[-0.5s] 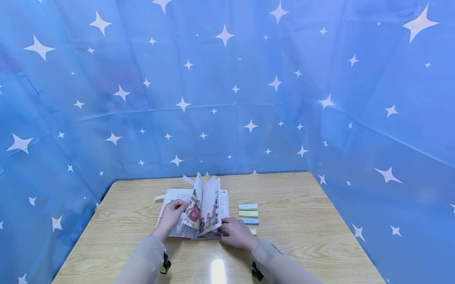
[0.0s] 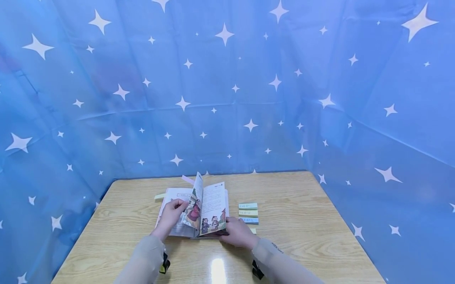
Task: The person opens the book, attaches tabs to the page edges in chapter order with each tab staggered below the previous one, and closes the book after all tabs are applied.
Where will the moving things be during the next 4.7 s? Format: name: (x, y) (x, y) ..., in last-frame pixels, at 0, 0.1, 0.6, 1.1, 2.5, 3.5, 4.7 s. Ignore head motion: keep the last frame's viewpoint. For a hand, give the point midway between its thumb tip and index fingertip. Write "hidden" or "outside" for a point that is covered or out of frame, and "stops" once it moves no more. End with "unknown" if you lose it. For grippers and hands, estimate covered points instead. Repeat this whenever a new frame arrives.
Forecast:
left hand: (192, 206) (192, 206) (193, 205) (194, 206) (179, 206) (169, 218) (188, 207)
right hand: (226, 237) (226, 236) (226, 237) (227, 238) (225, 230) (205, 234) (194, 240)

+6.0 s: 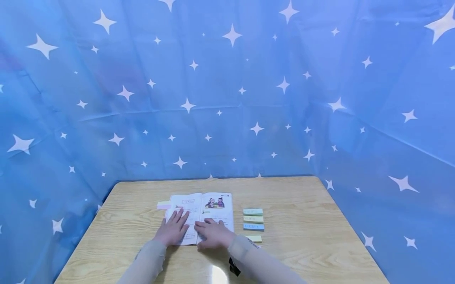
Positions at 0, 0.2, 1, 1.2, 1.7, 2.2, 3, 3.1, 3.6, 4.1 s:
right hand: (200, 238) (201, 231) (202, 212) (203, 208) (203, 203) (201, 204) (200, 234) (199, 238) (200, 252) (209, 252)

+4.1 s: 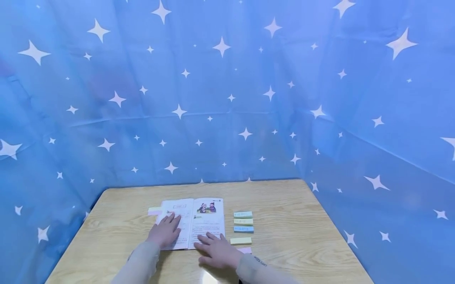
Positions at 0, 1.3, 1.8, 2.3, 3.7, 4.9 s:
pale green sticky tab pad: (242, 215) (242, 215) (243, 215) (243, 215) (230, 211) (222, 205)
pale green tab with handwriting: (242, 214) (242, 214) (243, 214) (243, 214) (231, 210) (223, 204)
left hand: (185, 223) (237, 213) (239, 213) (240, 218) (226, 214) (219, 207)
right hand: (201, 254) (219, 253) (219, 253) (220, 255) (220, 245) (239, 202)

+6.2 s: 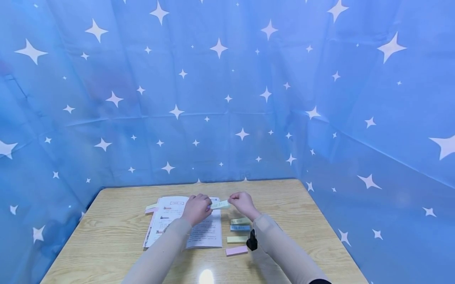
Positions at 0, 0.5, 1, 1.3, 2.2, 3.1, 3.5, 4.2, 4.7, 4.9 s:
pale green sticky tab pad: (219, 206) (217, 208) (221, 221) (230, 233) (242, 263) stops
pale green tab with handwriting: (221, 204) (226, 201) (230, 202) (231, 204) (230, 209) (226, 212) stops
left hand: (216, 208) (214, 209) (218, 223) (226, 235) (237, 263) (235, 266) (228, 239) (221, 222) stops
right hand: (237, 203) (240, 198) (245, 200) (246, 203) (244, 208) (241, 211) (239, 212) stops

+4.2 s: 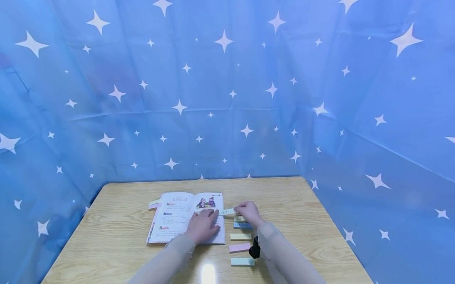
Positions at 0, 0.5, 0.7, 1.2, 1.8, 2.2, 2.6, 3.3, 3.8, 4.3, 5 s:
left hand: (224, 219) (226, 220) (226, 220) (226, 222) (225, 221) (222, 219) (222, 219) (224, 219) (227, 219) (221, 231) (217, 237)
right hand: (240, 210) (240, 210) (240, 211) (240, 211) (241, 210) (236, 224) (227, 244) (224, 252) (224, 252) (225, 252) (233, 244)

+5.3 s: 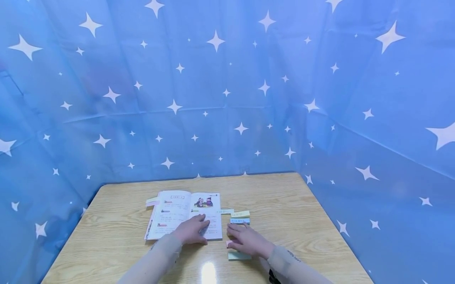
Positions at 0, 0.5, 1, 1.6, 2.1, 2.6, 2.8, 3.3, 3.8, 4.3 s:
pale green tab with handwriting: (226, 211) (226, 211) (226, 211) (226, 211) (226, 211) (227, 209) (225, 202) (226, 205) (227, 207) (226, 210)
left hand: (214, 233) (214, 232) (212, 230) (213, 233) (212, 228) (212, 222) (213, 221) (216, 225) (217, 230) (217, 234)
right hand: (233, 237) (234, 234) (231, 232) (232, 233) (232, 232) (228, 236) (226, 238) (224, 241) stops

